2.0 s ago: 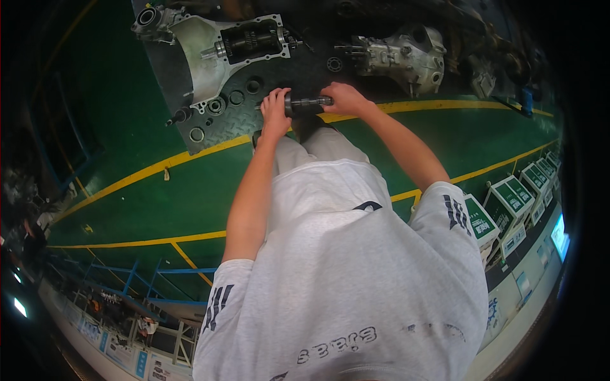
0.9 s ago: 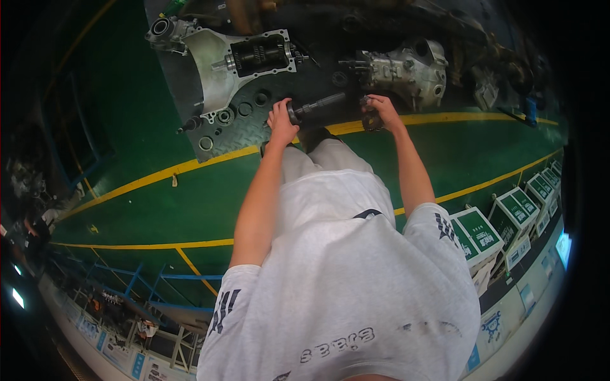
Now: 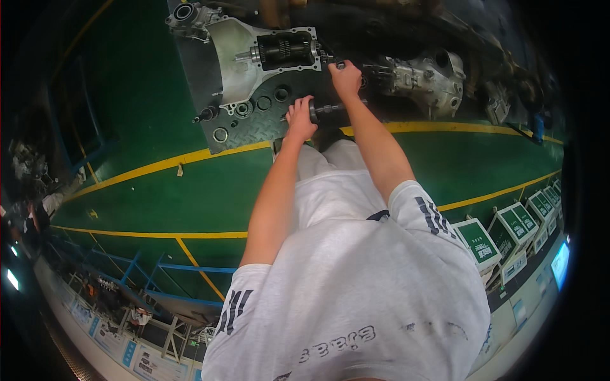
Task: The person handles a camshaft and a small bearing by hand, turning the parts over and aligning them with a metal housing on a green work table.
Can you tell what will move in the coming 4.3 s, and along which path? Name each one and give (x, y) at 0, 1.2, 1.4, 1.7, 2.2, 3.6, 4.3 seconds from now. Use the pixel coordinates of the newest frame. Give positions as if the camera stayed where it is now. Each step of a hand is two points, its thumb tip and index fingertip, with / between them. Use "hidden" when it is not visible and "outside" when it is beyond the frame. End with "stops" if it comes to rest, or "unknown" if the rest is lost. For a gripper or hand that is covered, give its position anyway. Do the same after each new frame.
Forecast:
dark flat gear: hidden (336, 78) (336, 78) (348, 79) stops
small steel spacer sleeve: (340, 66) (313, 81) (315, 82) hidden hidden (319, 81) (319, 81)
right hand: (331, 61)/(341, 62) (312, 83)/(314, 79) (309, 88)/(315, 81) (321, 87)/(329, 79) (319, 83)/(326, 72) (313, 123)/(309, 95) (308, 121)/(310, 98)

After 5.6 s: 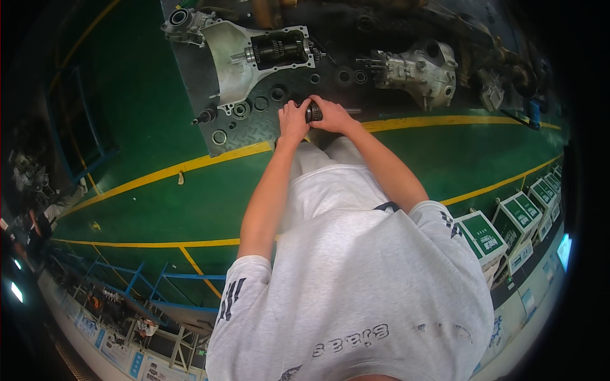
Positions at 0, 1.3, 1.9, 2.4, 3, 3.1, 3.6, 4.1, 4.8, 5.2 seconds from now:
small steel spacer sleeve: (315, 79) (315, 79) (315, 79) (315, 79) (315, 79) (315, 79) (315, 79) (315, 80) (333, 76) (337, 78)
thin synchronizer ring: hidden hidden (316, 114) (316, 115) (379, 104) (364, 101) (303, 85) stops
right hand: (314, 122)/(310, 96) (313, 119)/(314, 91) (323, 119)/(315, 101) (319, 123)/(318, 103) (373, 98)/(371, 95) (367, 92)/(357, 94) (300, 86)/(300, 77) (312, 86)/(315, 71) (327, 86)/(329, 71) (311, 95)/(303, 86)

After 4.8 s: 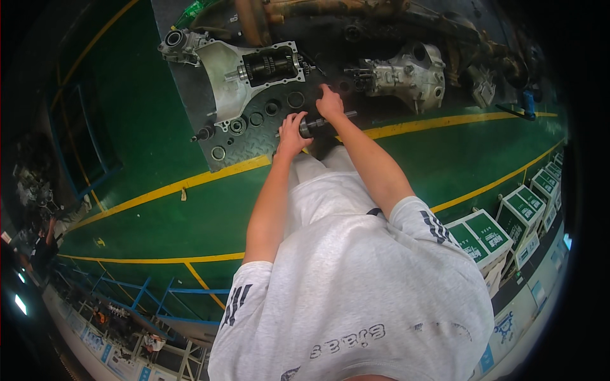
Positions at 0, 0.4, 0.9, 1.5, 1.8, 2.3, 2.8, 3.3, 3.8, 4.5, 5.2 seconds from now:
long steel splined shaft: (316, 124) (315, 124) (315, 124) (312, 125) (309, 124) (308, 127) (301, 134) (287, 138) (292, 135) (296, 134) (291, 131)
large brownish steel gear: (306, 127) (305, 127) (305, 125) (304, 125) (305, 124) (311, 123) (327, 119) (331, 116) (354, 112) stops
dark bronze synchronizer ring: hidden hidden hidden hidden hidden hidden hidden hidden hidden (288, 137) (316, 122)
left hand: (310, 138)/(306, 110) (311, 137)/(305, 109) (310, 135)/(300, 108) (300, 134)/(297, 116) (303, 132)/(298, 117) (307, 133)/(301, 121) (297, 140)/(289, 131) (279, 148)/(271, 140) (284, 144)/(277, 137) (293, 147)/(281, 122) (288, 140)/(271, 123)
right hand: (320, 98)/(321, 83) (305, 108)/(297, 99) (309, 139)/(303, 110) (306, 136)/(303, 111) (304, 132)/(303, 110) (313, 131)/(306, 115) (329, 124)/(320, 111) (333, 114)/(333, 102) (354, 109)/(365, 101) (293, 146)/(282, 123) (319, 121)/(313, 111)

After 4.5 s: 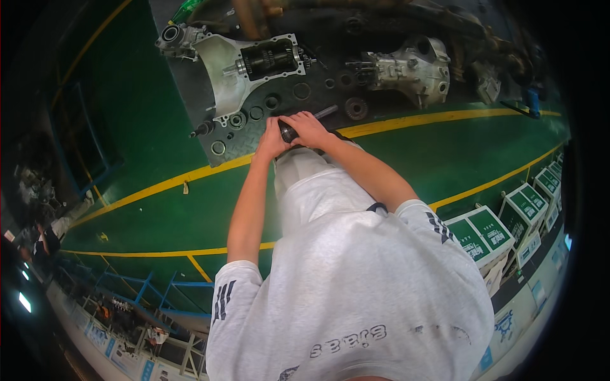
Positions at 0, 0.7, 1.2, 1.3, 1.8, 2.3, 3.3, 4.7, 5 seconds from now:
long steel splined shaft: (297, 128) (292, 124) (295, 123) (295, 122) (292, 126) (290, 128) (275, 142) (288, 129) (291, 131)
dark bronze synchronizer ring: (289, 130) (317, 116) (339, 101) (342, 98) (335, 102) stops
small black hub gear: (285, 133) (278, 129) (277, 132) (276, 132) (274, 132) (273, 137) (306, 123) (311, 114) (311, 114)
left hand: (294, 140)/(281, 115) (289, 134)/(272, 117) (288, 135)/(273, 120) (286, 136)/(271, 120) (283, 140)/(267, 122) (287, 146)/(267, 127) (262, 153)/(258, 149) (272, 142)/(267, 138) (272, 141)/(266, 124)
right hand: (294, 139)/(283, 117) (320, 115)/(314, 105) (337, 103)/(331, 93) (341, 99)/(337, 90) (336, 106)/(335, 90) (338, 109)/(339, 91) (310, 129)/(303, 107) (315, 103)/(318, 111) (316, 126)/(324, 118)

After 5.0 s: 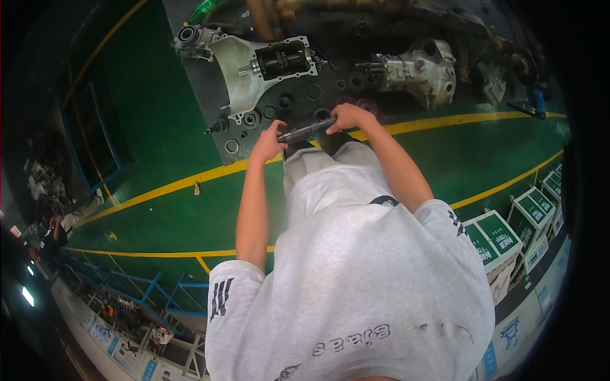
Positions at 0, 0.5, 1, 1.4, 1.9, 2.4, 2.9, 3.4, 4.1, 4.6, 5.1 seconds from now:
long steel splined shaft: (303, 131) (300, 135) (302, 133) (306, 125) (304, 128) (274, 140) (279, 138) (283, 138) (290, 127) (284, 127) (278, 128)
small black hub gear: (322, 115) (322, 115) (322, 115) (322, 115) (322, 115) (323, 115) (327, 112) (336, 109) (328, 108) stops
left hand: (285, 141)/(279, 124) (272, 127)/(277, 130) (272, 123)/(271, 134) (284, 137)/(281, 123) (293, 136)/(286, 127) (258, 157)/(256, 150) (263, 155)/(261, 147) (268, 152)/(266, 145) (269, 138)/(267, 129) (263, 137)/(261, 128) (256, 140)/(255, 130)
right hand: (328, 127)/(336, 119) (332, 133)/(338, 128) (336, 130)/(340, 126) (339, 122)/(342, 119) (334, 122)/(336, 117) (323, 125)/(321, 116) (327, 122)/(327, 111) (335, 100)/(331, 101) (328, 101)/(331, 91) (335, 103)/(337, 103) (329, 108)/(333, 118)

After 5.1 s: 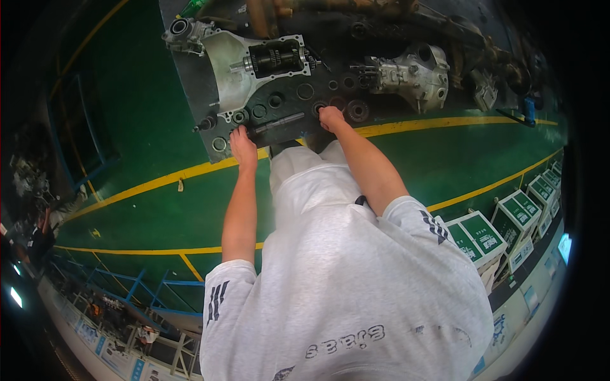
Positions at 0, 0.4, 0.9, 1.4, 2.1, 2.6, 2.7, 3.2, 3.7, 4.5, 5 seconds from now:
small needle roller bearing: hidden hidden (324, 111) (323, 110) (309, 136) (323, 156) (325, 154) (327, 161) (320, 156) (332, 147) (334, 139)
left hand: (245, 136)/(245, 126) (247, 134)/(246, 125) (252, 140)/(244, 128) (234, 129)/(224, 129) (310, 142)/(306, 118) (336, 163)/(314, 136) (341, 165)/(318, 137) (339, 172)/(317, 139) (329, 169)/(314, 132) (329, 154)/(325, 125) (335, 155)/(330, 118)
right hand: (320, 108)/(323, 118) (316, 109)/(318, 114) (323, 108)/(320, 115) (323, 104)/(319, 110) (313, 134)/(329, 146) (341, 163)/(331, 159) (339, 164)/(328, 159) (336, 173)/(329, 164) (327, 175)/(325, 162) (333, 168)/(335, 153) (340, 147)/(342, 146)

